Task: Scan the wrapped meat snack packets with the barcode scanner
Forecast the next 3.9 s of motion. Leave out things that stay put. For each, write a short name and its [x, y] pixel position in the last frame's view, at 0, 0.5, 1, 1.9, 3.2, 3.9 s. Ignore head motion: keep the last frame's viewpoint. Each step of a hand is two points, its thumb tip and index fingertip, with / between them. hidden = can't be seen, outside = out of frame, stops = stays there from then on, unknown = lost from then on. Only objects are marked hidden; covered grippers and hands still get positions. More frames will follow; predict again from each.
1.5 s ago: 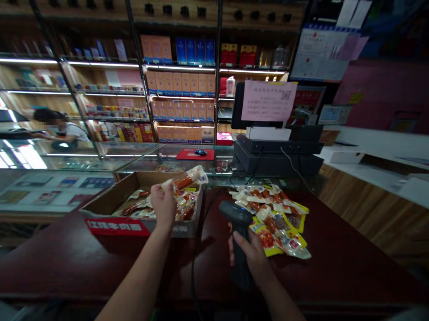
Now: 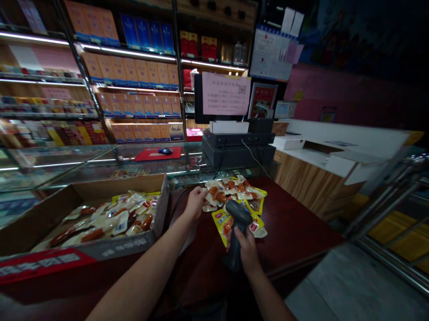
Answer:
black barcode scanner: [238, 229] [235, 229] [235, 230] [172, 236] [236, 226] [225, 228]
white wrapped meat snack packet: [214, 192] [202, 208] [203, 208] hidden hidden hidden
left hand: [209, 191]/[203, 196] [194, 211]/[188, 219] [194, 213]/[188, 221] [104, 210]/[91, 206] [204, 199]/[199, 202] [201, 203]/[198, 206]
right hand: [235, 226]/[234, 229] [231, 226]/[231, 230] [231, 225]/[230, 228] [164, 235]/[165, 233] [233, 223]/[232, 225] [218, 224]/[218, 227]

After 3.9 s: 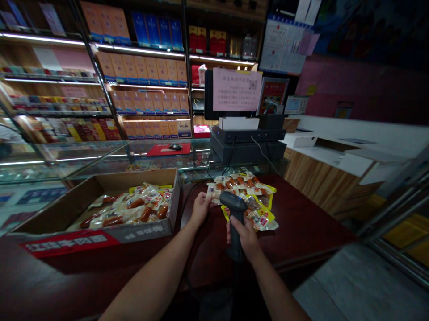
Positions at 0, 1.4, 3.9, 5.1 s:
black barcode scanner: [236, 219] [173, 224] [230, 215] [240, 216]
white wrapped meat snack packet: hidden [216, 200] [187, 180] hidden
right hand: [230, 215]/[229, 218] [163, 224]/[167, 227] [226, 212]/[224, 214] [236, 210]/[236, 215]

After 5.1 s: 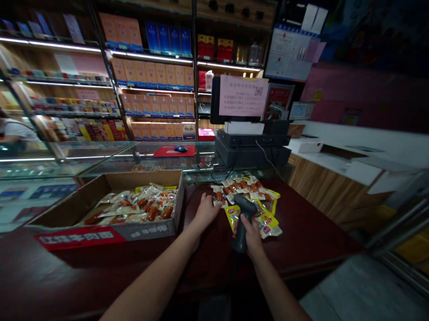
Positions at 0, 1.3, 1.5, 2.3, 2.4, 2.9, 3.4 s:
black barcode scanner: [244, 219] [244, 221] [244, 221] [194, 214] [185, 216] [210, 217] [250, 220]
white wrapped meat snack packet: [219, 196] [213, 194] [213, 194] [143, 182] [133, 187] hidden hidden
left hand: [219, 202]/[215, 200] [202, 192]/[200, 193] [202, 192]/[200, 193] [136, 185]/[131, 186] [128, 189]/[120, 187] [167, 191]/[163, 184] [232, 212]/[226, 211]
right hand: [240, 213]/[240, 219] [240, 217]/[239, 221] [240, 217]/[239, 221] [188, 212]/[188, 213] [178, 213]/[181, 216] [205, 214]/[205, 213] [247, 216]/[247, 219]

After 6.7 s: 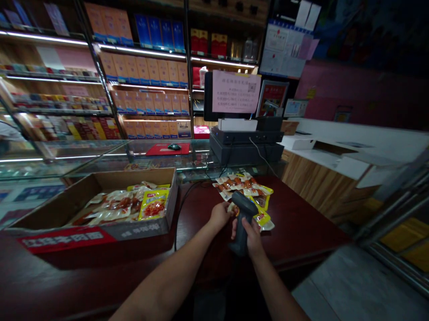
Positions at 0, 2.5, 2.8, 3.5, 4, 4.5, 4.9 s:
black barcode scanner: [244, 218] [169, 220] [178, 219] [255, 216] [252, 217] [233, 220] [232, 219]
white wrapped meat snack packet: [233, 210] [96, 193] hidden hidden hidden hidden hidden
yellow packet of dark meat: [261, 216] [261, 216] [261, 216] [244, 206] [236, 205] [215, 190] [214, 192]
left hand: [232, 212]/[232, 208] [116, 180]/[115, 178] unknown
right hand: [241, 216]/[238, 218] [163, 218]/[166, 222] [173, 217]/[173, 217] [253, 215]/[250, 215] [250, 215]/[247, 212] [228, 216]/[227, 213] [227, 215]/[227, 214]

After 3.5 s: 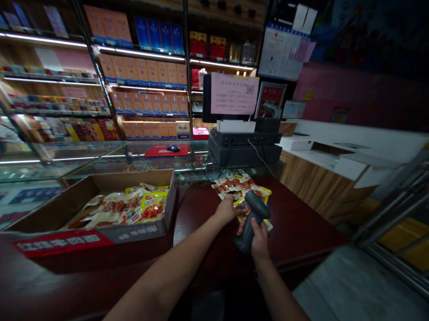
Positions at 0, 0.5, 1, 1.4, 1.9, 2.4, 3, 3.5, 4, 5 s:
black barcode scanner: [253, 218] [250, 219] [231, 221] [230, 221] [225, 221] [181, 220] [216, 213] [241, 212] [241, 212] [238, 213]
yellow packet of dark meat: [242, 208] [234, 206] [213, 192] [212, 193] [207, 185] [128, 182] [123, 201] stops
white wrapped meat snack packet: hidden hidden hidden hidden hidden [212, 191] [219, 190] [222, 190] [217, 197] [207, 212]
left hand: [242, 212]/[237, 201] [230, 203]/[226, 203] [207, 199]/[205, 196] [209, 199]/[208, 196] [199, 192]/[198, 190] [123, 189]/[110, 184] [187, 192]/[187, 188] [220, 190]/[216, 185] unknown
right hand: [251, 217]/[248, 216] [248, 217]/[245, 214] [226, 218]/[225, 215] [225, 217]/[225, 216] [218, 217]/[217, 214] [174, 218]/[176, 220] [212, 211]/[211, 208] [240, 209]/[238, 207] [239, 209]/[238, 207] [237, 210]/[234, 208]

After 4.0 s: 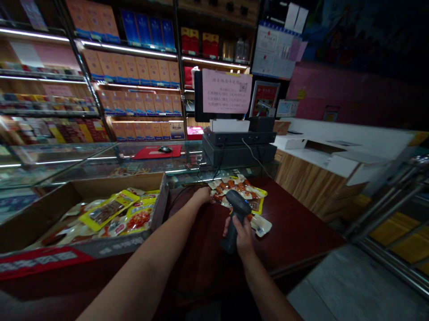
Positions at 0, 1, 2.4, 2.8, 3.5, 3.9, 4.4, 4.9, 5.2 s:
black barcode scanner: [236, 218] [233, 219] [210, 222] [168, 228] [238, 216] [242, 216] [240, 216] [234, 221] [234, 223]
white wrapped meat snack packet: [212, 200] [200, 217] [185, 190] [124, 202] [126, 209] stops
white wrapped meat snack packet: hidden [219, 189] [219, 189] [219, 189] [219, 189] [219, 191] [203, 197] stops
right hand: [234, 215]/[232, 213] [231, 216]/[229, 213] [208, 218]/[205, 216] [162, 222]/[162, 220] [234, 212]/[232, 209] [240, 213]/[237, 211] [238, 213]/[235, 211] [228, 218]/[229, 217] [228, 218]/[229, 218]

